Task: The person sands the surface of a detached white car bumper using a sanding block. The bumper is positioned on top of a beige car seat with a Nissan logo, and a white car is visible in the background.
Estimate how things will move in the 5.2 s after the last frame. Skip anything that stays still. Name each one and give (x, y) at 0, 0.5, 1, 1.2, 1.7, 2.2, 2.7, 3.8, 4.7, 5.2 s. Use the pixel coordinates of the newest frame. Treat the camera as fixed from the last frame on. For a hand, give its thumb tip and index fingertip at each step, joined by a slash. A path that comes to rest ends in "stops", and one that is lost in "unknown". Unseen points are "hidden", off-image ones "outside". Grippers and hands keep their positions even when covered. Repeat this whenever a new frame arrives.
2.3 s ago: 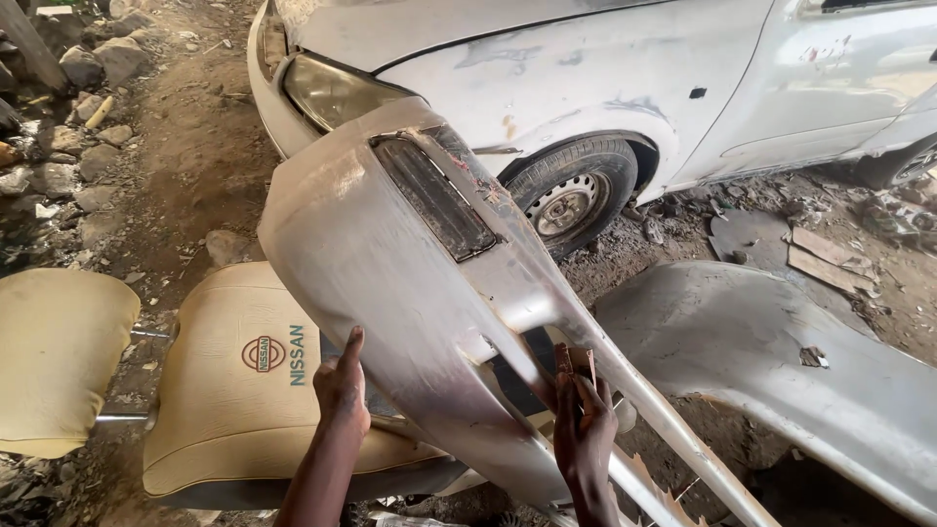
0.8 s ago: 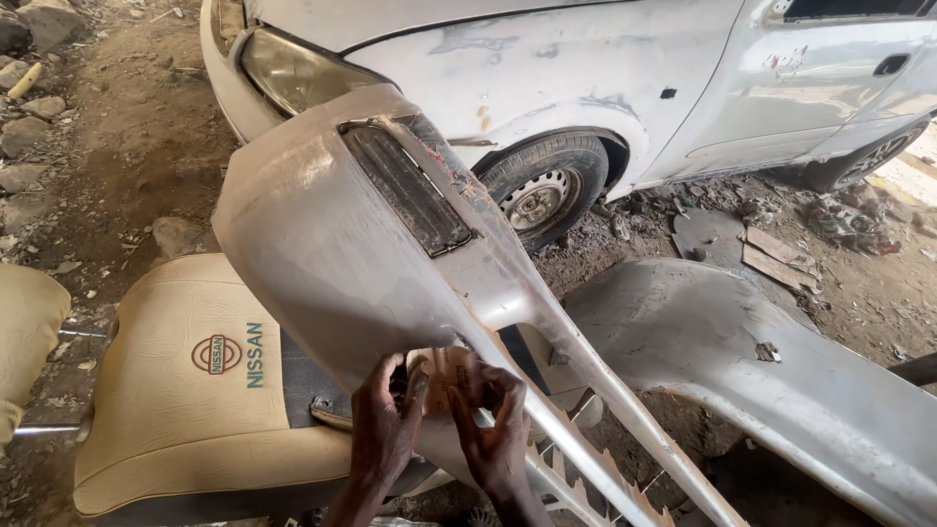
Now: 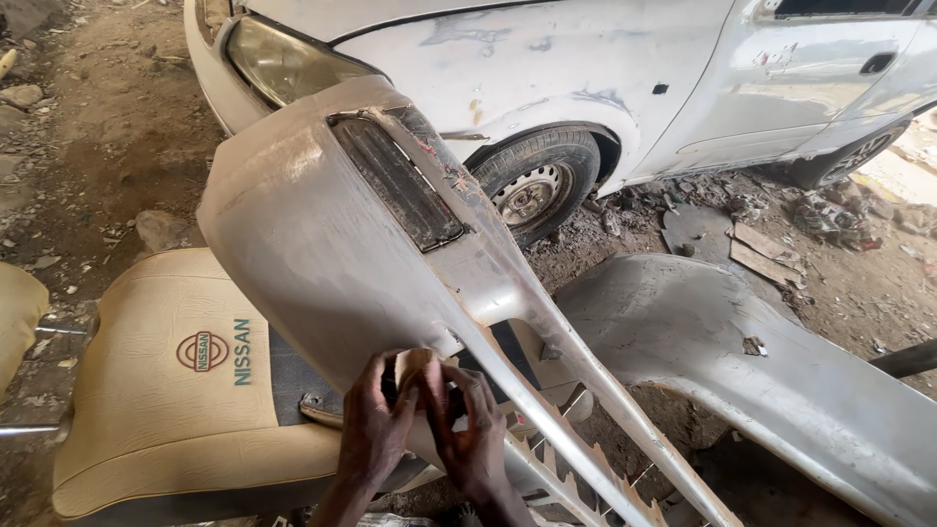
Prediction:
folded reddish sandpaper: (414, 369) (403, 375) (364, 364) (372, 365) (380, 369) (375, 372) (369, 380) (365, 354) (373, 354) (373, 353)
left hand: (422, 373)/(411, 353) (409, 376)/(375, 338) (373, 357)/(339, 343) (379, 357)/(354, 344) (370, 369)/(351, 333) (376, 394)/(369, 351) (342, 332)/(377, 351) (398, 361)/(376, 337) (414, 367)/(374, 333) (409, 363)/(375, 339)
right hand: (430, 393)/(438, 369) (414, 387)/(423, 369) (491, 366)/(498, 354) (490, 361)/(493, 366) (483, 361)/(493, 363) (486, 361)/(494, 363) (487, 363)/(498, 362) (491, 363)/(499, 365) (484, 368)/(503, 361) (474, 371)/(503, 366)

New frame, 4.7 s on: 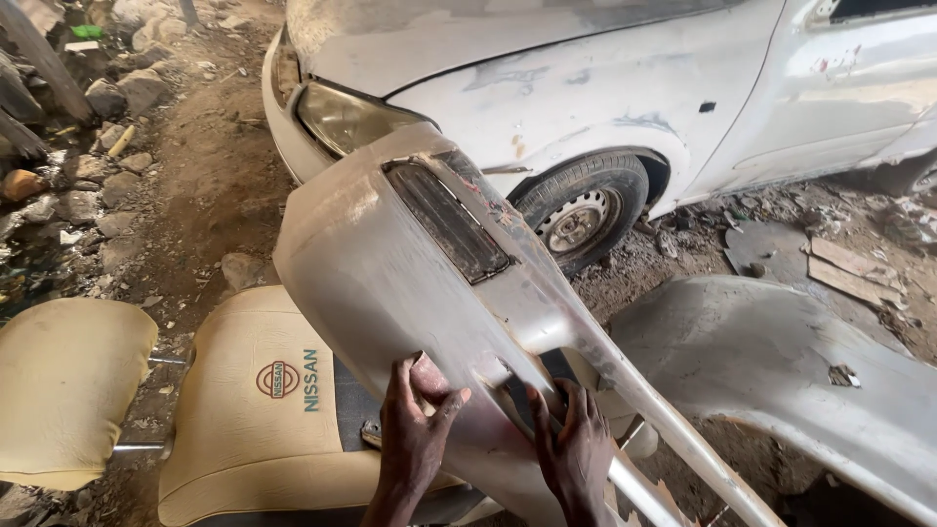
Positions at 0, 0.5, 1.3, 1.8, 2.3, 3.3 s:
left hand: (466, 392)/(428, 359) (461, 387)/(429, 365) (437, 410)/(435, 356) (447, 395)/(421, 357) stops

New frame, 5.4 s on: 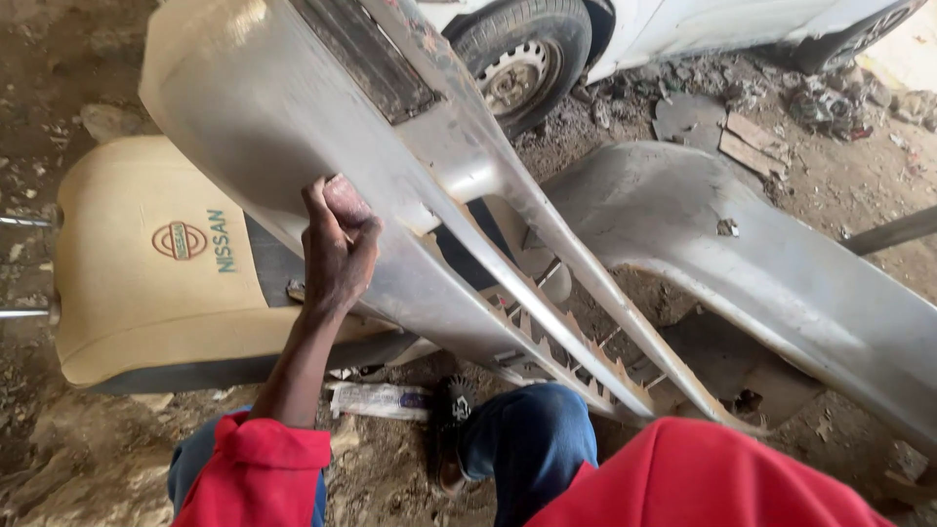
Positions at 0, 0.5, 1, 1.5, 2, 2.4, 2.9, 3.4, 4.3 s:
folded reddish sandpaper: (346, 202) (344, 201) (345, 195) (364, 205) (372, 204) (383, 202) (391, 212) (397, 210) (385, 183)
left hand: (369, 223)/(332, 181) (370, 223)/(331, 180) (368, 209)/(334, 171) (390, 221)/(360, 181) (395, 214)/(373, 178) (403, 213)/(381, 179) (423, 214)/(389, 203) (424, 220)/(398, 191) (399, 190)/(391, 179)

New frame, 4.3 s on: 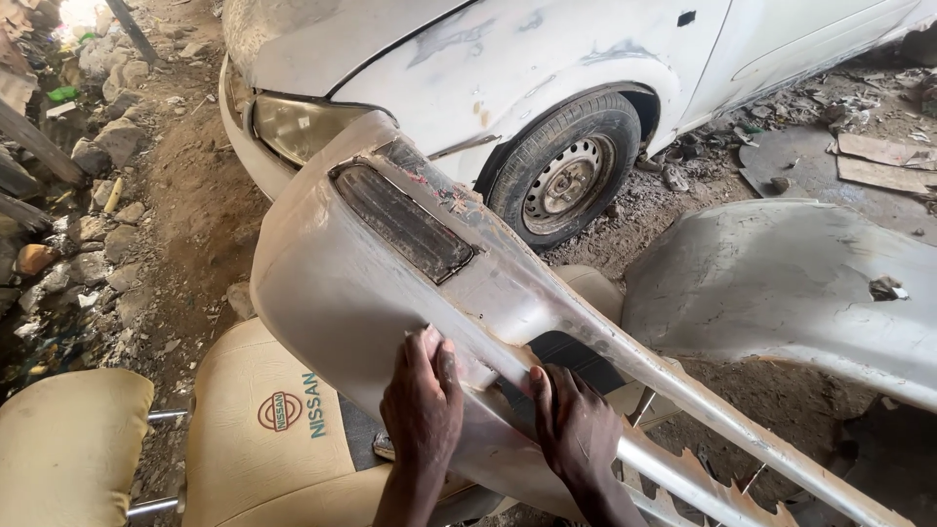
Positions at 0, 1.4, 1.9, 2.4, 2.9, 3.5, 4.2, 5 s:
folded reddish sandpaper: (430, 343) (404, 343) (373, 335) (389, 345) (418, 371) (373, 339) (419, 370) (395, 352)
left hand: (444, 348)/(436, 336) (419, 350)/(410, 344) (395, 339)/(386, 339) (406, 353)/(392, 351) (431, 369)/(405, 357) (396, 347)/(386, 347) (429, 373)/(420, 360) (405, 356)/(399, 353)

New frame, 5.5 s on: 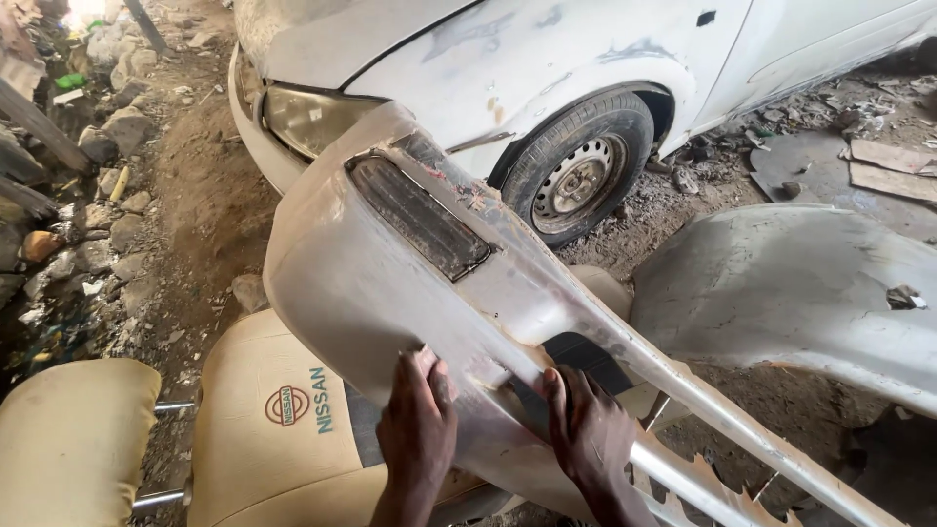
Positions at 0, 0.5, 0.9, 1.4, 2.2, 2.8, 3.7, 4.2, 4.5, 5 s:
folded reddish sandpaper: (425, 360) (423, 371) (412, 366) (418, 366) (375, 331) (416, 364) (411, 338) (427, 348) (405, 325) (425, 327)
left hand: (435, 362)/(416, 349) (434, 376)/(418, 362) (423, 370)/(398, 356) (428, 370)/(401, 354) (393, 340)/(379, 335) (426, 367)/(421, 361) (425, 344)/(417, 337) (440, 351)/(431, 342) (425, 331)/(417, 323) (444, 336)/(435, 329)

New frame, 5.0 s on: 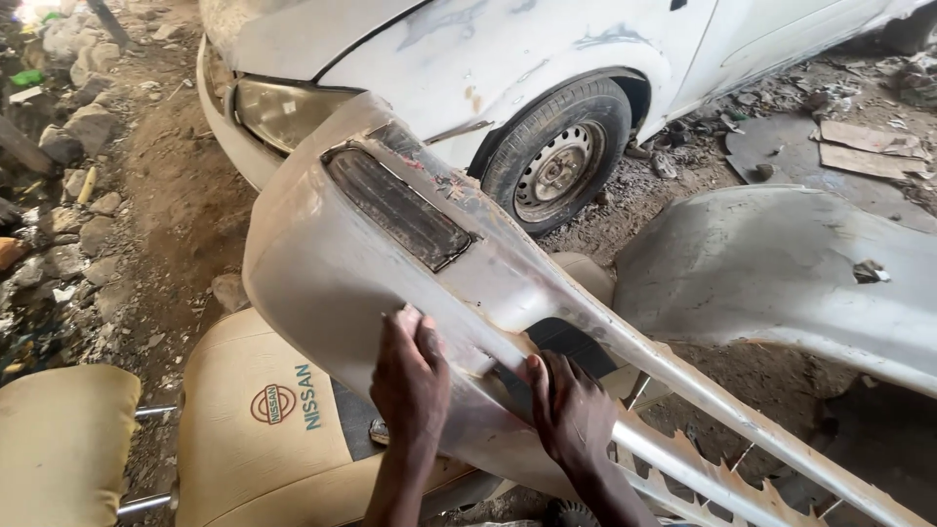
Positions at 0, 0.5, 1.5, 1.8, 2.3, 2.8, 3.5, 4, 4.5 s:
folded reddish sandpaper: (407, 319) (439, 334) (456, 316) (472, 327) (466, 338) (444, 325) (436, 318) (465, 327) (462, 332)
left hand: (427, 327)/(418, 321) (453, 335)/(442, 331) (472, 322)/(464, 319) (483, 330)/(474, 328) (478, 342)/(462, 327) (459, 331)/(447, 327) (451, 323)/(436, 315) (475, 330)/(459, 318) (475, 334)/(462, 329)

